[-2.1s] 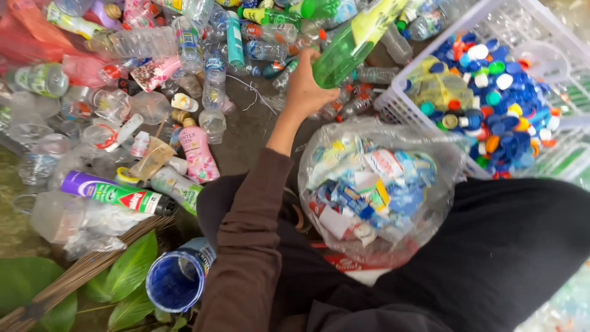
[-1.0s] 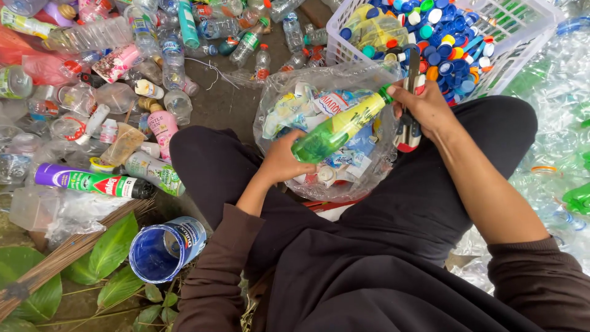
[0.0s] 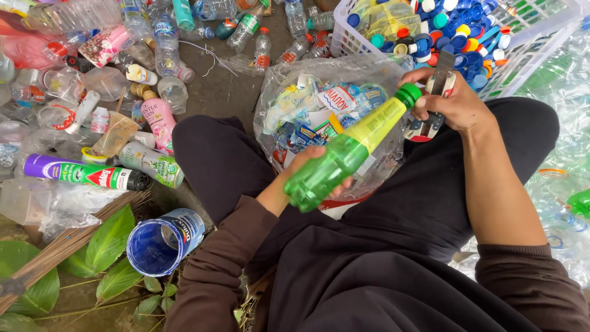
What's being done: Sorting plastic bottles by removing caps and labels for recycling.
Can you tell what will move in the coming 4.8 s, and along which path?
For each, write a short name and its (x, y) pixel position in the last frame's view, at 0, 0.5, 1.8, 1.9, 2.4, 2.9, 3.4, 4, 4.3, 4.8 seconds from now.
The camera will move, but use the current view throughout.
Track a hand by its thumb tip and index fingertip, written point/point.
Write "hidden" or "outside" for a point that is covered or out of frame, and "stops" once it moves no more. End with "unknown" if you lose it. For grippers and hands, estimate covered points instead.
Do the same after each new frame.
green plastic bottle with yellow label: (348, 152) (349, 151) (347, 147) (346, 148) (345, 147) (343, 148) (338, 123) (341, 108) (334, 115) (327, 118)
green bottle cap: (409, 93) (414, 94) (416, 96) (417, 97) (417, 95) (425, 100) (417, 65) (494, 37) stops
red and white utility knife: (433, 98) (432, 92) (440, 95) (440, 97) (439, 100) (440, 99) (405, 100) (377, 117) (371, 122) (358, 139)
left hand: (324, 152)/(355, 161) (319, 148)/(351, 160) (310, 135)/(348, 162) (310, 134)/(349, 163) (307, 137)/(352, 158) (309, 142)/(353, 158) (316, 132)/(347, 134) (353, 142)/(333, 112) (339, 128)/(324, 109) (335, 117)/(326, 99)
right hand: (419, 106)/(406, 85) (423, 90)/(407, 84) (424, 108)/(414, 83) (423, 110)/(416, 83) (429, 96)/(413, 89) (440, 90)/(405, 81) (443, 46)/(424, 59) (352, 99)/(368, 86) (349, 100)/(370, 87) (349, 113)/(354, 113)

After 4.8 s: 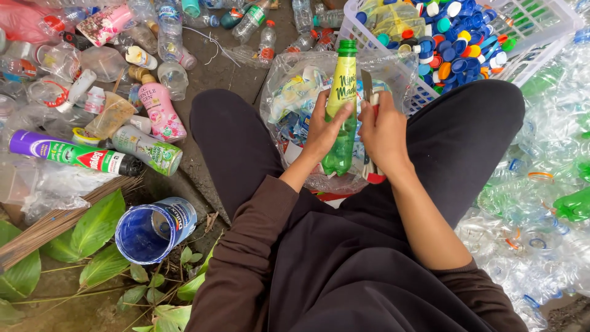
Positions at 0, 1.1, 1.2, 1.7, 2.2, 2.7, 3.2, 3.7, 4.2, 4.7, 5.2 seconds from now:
green plastic bottle with yellow label: (342, 109) (341, 114) (336, 109) (333, 107) (326, 102) (319, 99) (310, 100) stops
red and white utility knife: (372, 129) (365, 147) (359, 151) (360, 159) (358, 172) (367, 149) (369, 135) (367, 134) stops
left hand: (350, 107)/(341, 90) (340, 103)/(333, 89) (336, 99)/(329, 85) (331, 96)/(325, 80) (321, 91)/(317, 76) (325, 94)/(312, 82) (305, 92)/(304, 86) (305, 94)/(307, 85) (312, 96)/(308, 84) (308, 93)/(305, 84) (316, 95)/(306, 81)
right hand: (367, 103)/(370, 104) (354, 100)/(363, 103) (350, 107)/(358, 109) (348, 118)/(360, 110) (341, 132)/(351, 134) (353, 130)/(348, 125) (346, 117)/(335, 95) (333, 127)/(327, 96) (334, 129)/(329, 102) (335, 120)/(328, 98) (335, 122)/(329, 101)

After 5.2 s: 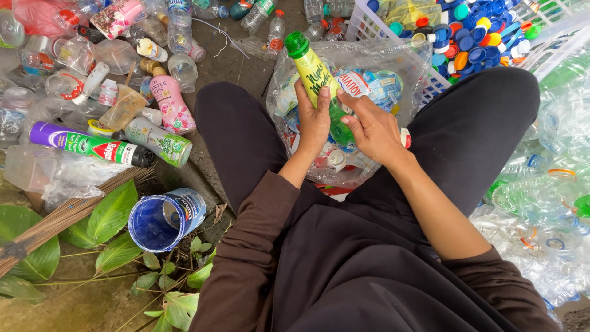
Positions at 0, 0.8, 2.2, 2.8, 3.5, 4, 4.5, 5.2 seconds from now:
green plastic bottle with yellow label: (322, 90) (323, 91) (333, 96) (331, 96) (325, 92) (330, 93) (333, 95) (331, 108)
left hand: (326, 88)/(316, 73) (326, 88)/(316, 72) (318, 85)/(328, 80) (318, 80)/(330, 84) (316, 85)/(319, 74) (319, 81)/(322, 73) (322, 82)/(327, 76) (324, 95)/(331, 94)
right hand: (344, 116)/(339, 94) (346, 114)/(341, 91) (354, 118)/(345, 93) (354, 125)/(346, 100) (348, 124)/(341, 103) (357, 115)/(345, 95) (353, 119)/(344, 98) (401, 81)/(399, 52)

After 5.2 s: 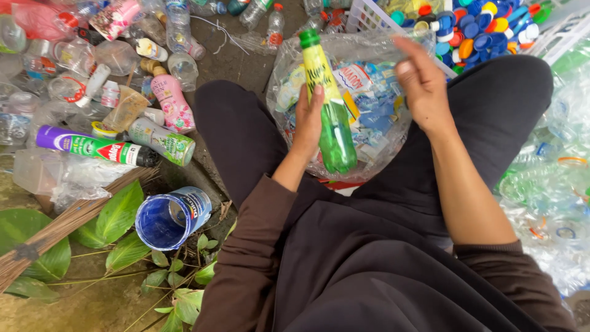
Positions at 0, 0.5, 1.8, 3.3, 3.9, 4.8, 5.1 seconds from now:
left hand: (319, 91)/(327, 90) (335, 98)/(323, 81) (336, 97)/(320, 79) (314, 89)/(321, 81) (320, 92)/(323, 78) (320, 90)/(319, 77) (327, 89)/(324, 77)
right hand: (397, 74)/(394, 44) (349, 115)/(341, 97) (354, 110)/(346, 92) (355, 109)/(356, 89) (348, 120)/(345, 93) (353, 104)/(345, 84) (363, 94)/(357, 75)

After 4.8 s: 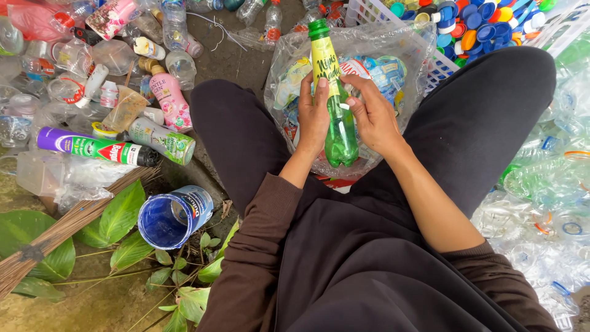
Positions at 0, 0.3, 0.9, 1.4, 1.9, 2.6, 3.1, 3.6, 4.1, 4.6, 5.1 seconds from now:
green plastic bottle with yellow label: (332, 94) (333, 94) (333, 95) (335, 110) (339, 104) (330, 106) (334, 100) (337, 106) (340, 105) (342, 112) (335, 101)
red and white utility knife: (371, 111) (372, 111) (375, 111) (405, 113) (375, 114) (408, 101) (377, 115) (378, 117) (375, 114) (406, 116) (381, 115)
left hand: (318, 83)/(317, 70) (325, 82)/(322, 70) (338, 92)/(319, 67) (344, 113)/(337, 78) (338, 95)/(328, 71) (344, 111)/(323, 79) (344, 101)/(318, 71) (340, 104)/(322, 75) (341, 100)/(323, 72) (347, 112)/(331, 77) (352, 109)/(320, 68)
right hand: (350, 97)/(342, 76) (361, 86)/(355, 67) (352, 103)/(344, 81) (388, 68)/(380, 48) (355, 109)/(348, 84) (388, 63)/(384, 38) (354, 104)/(345, 85) (358, 113)/(353, 78) (355, 100)/(347, 81) (393, 65)/(393, 40) (358, 99)/(346, 78)

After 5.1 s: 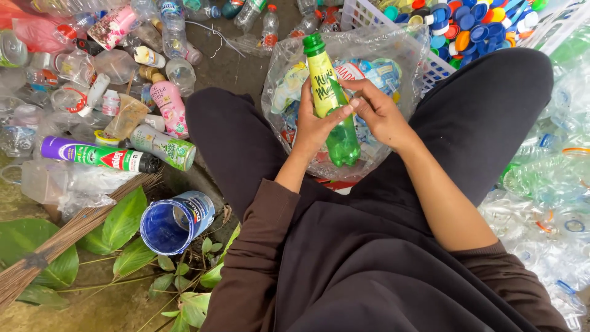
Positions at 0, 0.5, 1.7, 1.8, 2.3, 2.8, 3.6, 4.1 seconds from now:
green plastic bottle with yellow label: (331, 101) (326, 104) (340, 114) (336, 109) (338, 104) (340, 106) (340, 109) (333, 110)
red and white utility knife: (376, 114) (395, 118) (402, 117) (405, 100) hidden hidden hidden (390, 122)
left hand: (348, 109)/(315, 70) (335, 106)/(316, 76) (348, 107)/(330, 77) (345, 108)/(327, 82) (355, 104)/(323, 70) (354, 103)/(325, 73) (353, 108)/(327, 81) (336, 110)/(328, 87)
right hand: (353, 99)/(340, 79) (367, 85)/(356, 66) (394, 68)/(388, 40) (387, 60)/(384, 33) (357, 95)/(350, 76) (357, 88)/(348, 71) (357, 92)/(348, 77) (370, 89)/(359, 70)

